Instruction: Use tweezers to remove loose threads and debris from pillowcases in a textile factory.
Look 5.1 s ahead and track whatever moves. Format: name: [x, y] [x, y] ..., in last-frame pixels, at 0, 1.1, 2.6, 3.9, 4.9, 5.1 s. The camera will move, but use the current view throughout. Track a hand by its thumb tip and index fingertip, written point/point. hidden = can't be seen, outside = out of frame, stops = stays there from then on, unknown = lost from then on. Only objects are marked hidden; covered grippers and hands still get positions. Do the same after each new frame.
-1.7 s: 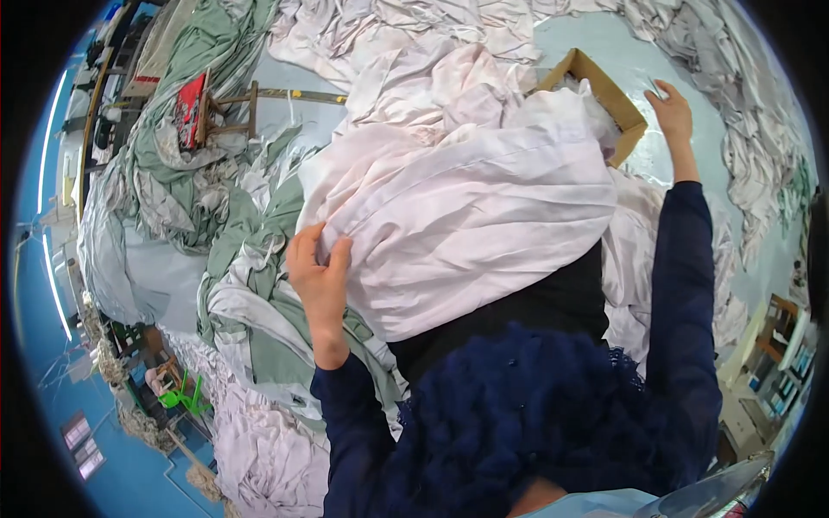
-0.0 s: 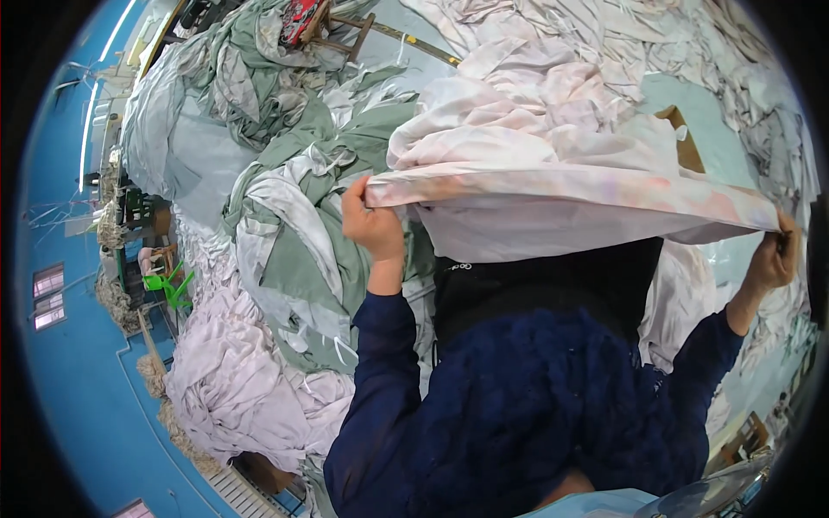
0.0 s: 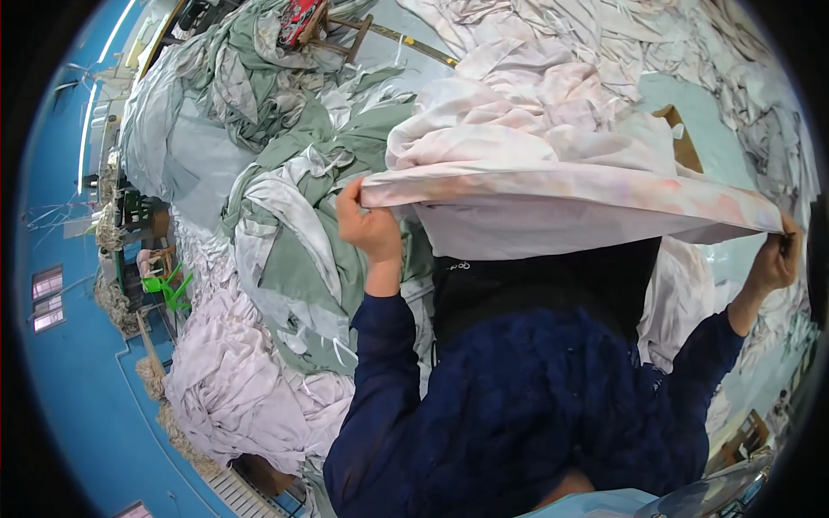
pale pink patterned pillowcase fabric: [534, 181] [558, 175] [515, 154] [523, 163] [532, 162] [541, 144]
small black metal tweezers: hidden [787, 247] [587, 136] [749, 136] [772, 154] [733, 140]
left hand: [369, 185]/[359, 177] [397, 177]/[398, 162] [408, 137]/[407, 148] [398, 167]/[391, 168] [437, 147]/[434, 155] [454, 139]/[450, 147]
right hand: [780, 225]/[780, 212] [780, 239]/[781, 231] [578, 150]/[568, 127] [735, 142]/[737, 147] [759, 154]/[756, 153] [727, 129]/[733, 124]

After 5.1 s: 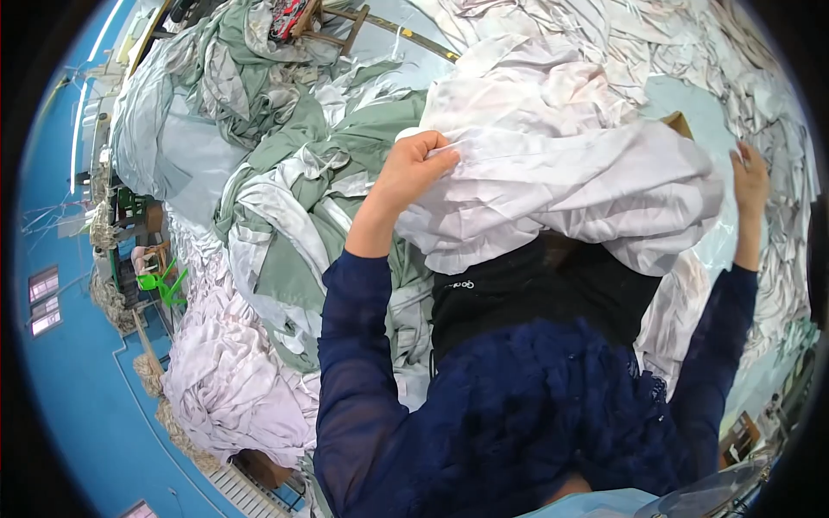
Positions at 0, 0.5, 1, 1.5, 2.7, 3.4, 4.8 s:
pale pink patterned pillowcase fabric: [551, 162] [543, 121] [527, 146] [544, 124] [545, 137] [538, 128] [517, 126]
small black metal tweezers: [742, 158] [527, 151] [564, 141] [558, 147] [525, 162] [513, 159] [491, 151]
left hand: [457, 154]/[452, 162] [478, 163]/[472, 165] [476, 161]/[469, 164] [494, 158]/[492, 141] [492, 153]/[487, 152] [493, 154]/[490, 154] [469, 166]/[471, 165]
right hand: [738, 147]/[743, 141] [510, 163]/[513, 150] [543, 148]/[549, 150] [537, 152]/[538, 154] [525, 174]/[526, 152] [516, 166]/[517, 153] [484, 165]/[483, 160]

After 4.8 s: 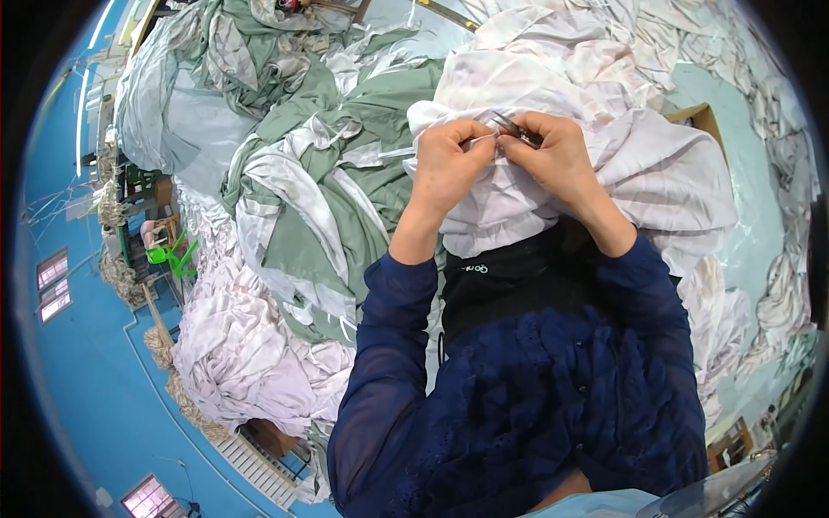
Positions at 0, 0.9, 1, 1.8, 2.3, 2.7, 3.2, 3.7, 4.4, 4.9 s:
small black metal tweezers: [514, 128] [542, 130] [540, 130] [511, 137] [498, 137] [499, 138] [515, 131] [508, 137] [527, 129] [520, 145]
left hand: [490, 142]/[492, 142] [501, 138]/[503, 141] [499, 140]/[501, 141] [473, 132]/[471, 133] [478, 136]/[474, 138] [477, 133]/[473, 135] [477, 136]/[473, 131] [484, 142]/[483, 141] stops
right hand: [506, 142]/[505, 136] [537, 139]/[538, 134] [535, 140]/[535, 138] [514, 151]/[514, 128] [509, 150]/[505, 131] [510, 150]/[508, 133] [506, 141]/[507, 129] [504, 146]/[504, 134] [517, 138]/[525, 134] [517, 153]/[519, 134]

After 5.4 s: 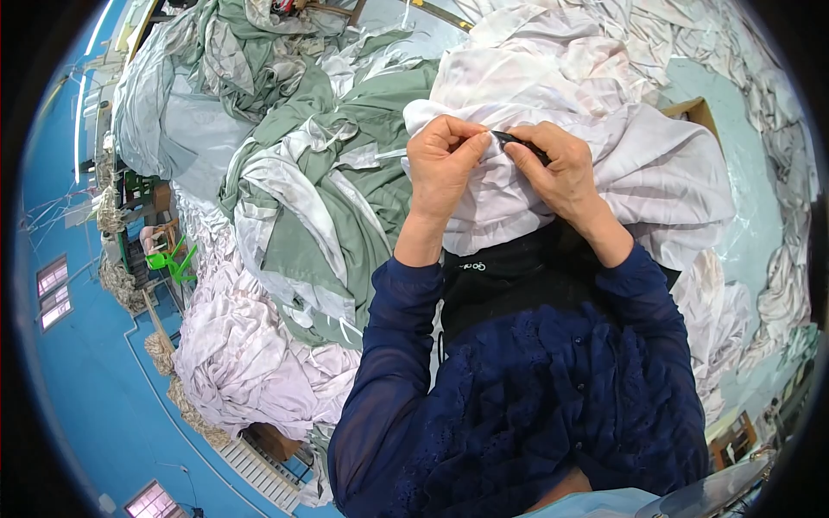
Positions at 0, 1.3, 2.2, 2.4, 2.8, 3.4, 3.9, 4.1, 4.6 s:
pale pink patterned pillowcase fabric: [544, 109] [544, 100] [548, 110] [548, 109] [549, 110] [547, 112] [530, 116] [531, 112] [561, 134]
small black metal tweezers: [517, 142] [539, 124] [527, 144] [527, 145] [527, 145] [525, 145] [557, 121] [561, 129] [583, 128]
left hand: [485, 136]/[479, 134] [500, 138]/[496, 140] [496, 135]/[491, 132] [496, 135]/[491, 132] [496, 136]/[492, 133] [498, 138]/[495, 134] [487, 138]/[481, 134] [485, 147]/[479, 146] [501, 150]/[487, 132]
right hand: [513, 147]/[514, 133] [519, 128]/[522, 137] [526, 157]/[526, 133] [528, 157]/[526, 133] [526, 155]/[525, 133] [523, 154]/[525, 134] [548, 131]/[548, 117] [545, 136]/[542, 122] [566, 134]/[553, 117]

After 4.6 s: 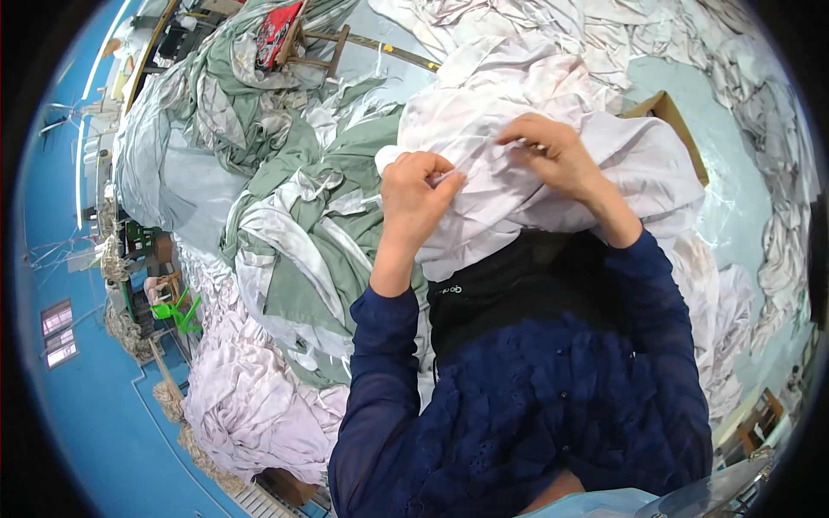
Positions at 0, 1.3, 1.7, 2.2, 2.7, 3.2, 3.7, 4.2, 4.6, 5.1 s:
pale pink patterned pillowcase fabric: [512, 155] [517, 173] [512, 176] [512, 176] [503, 171] [507, 174] [512, 178] stops
small black metal tweezers: [531, 146] [689, 145] [686, 142] [677, 110] [552, 213] [527, 228] [540, 219] [529, 237] [520, 241] [532, 233]
left hand: [459, 180]/[445, 166] [475, 256]/[480, 254] [478, 266]/[481, 265] [496, 260]/[496, 246] [491, 243]/[495, 238] [496, 245]/[501, 240] [500, 247]/[502, 240] [501, 243]/[505, 240] [503, 242]/[509, 238] [506, 242]/[512, 239]
right hand: [516, 155]/[501, 142] [681, 132]/[682, 128] [672, 131]/[675, 132] [665, 105]/[665, 100] [529, 215]/[529, 202] [509, 239]/[513, 232] [523, 232]/[531, 231] [525, 248]/[519, 225] [523, 252]/[521, 230] unknown

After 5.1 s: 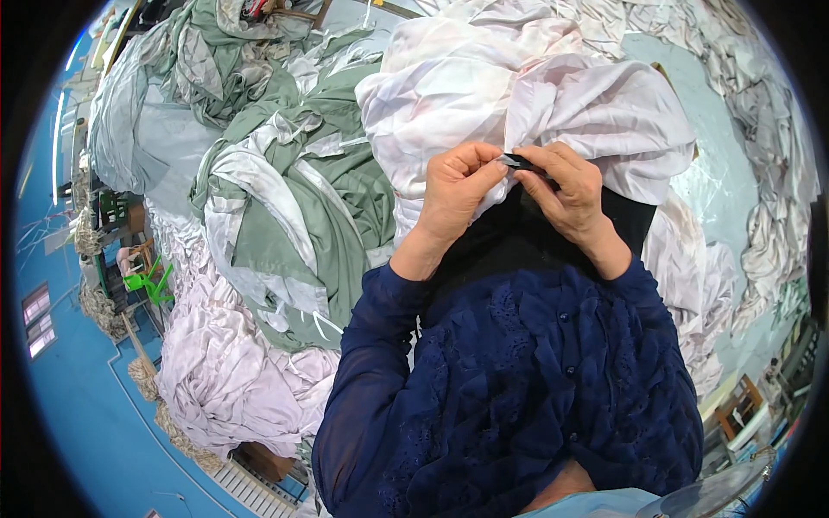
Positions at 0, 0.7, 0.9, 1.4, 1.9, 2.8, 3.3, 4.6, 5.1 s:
pale pink patterned pillowcase fabric: [513, 101] [515, 101] [513, 89] [497, 98] [481, 93] [502, 80] [501, 78] [502, 72] [508, 69]
small black metal tweezers: [531, 153] [549, 140] [527, 148] [600, 29] [600, 27] [574, 60] [576, 61] [569, 59] [567, 57]
left hand: [502, 162]/[508, 160] [502, 164]/[504, 162] [497, 163]/[494, 160] [415, 159]/[415, 158] [366, 124]/[368, 127] [459, 101]/[448, 84] [433, 92]/[431, 97] [442, 96]/[443, 85] [445, 81]/[451, 85]

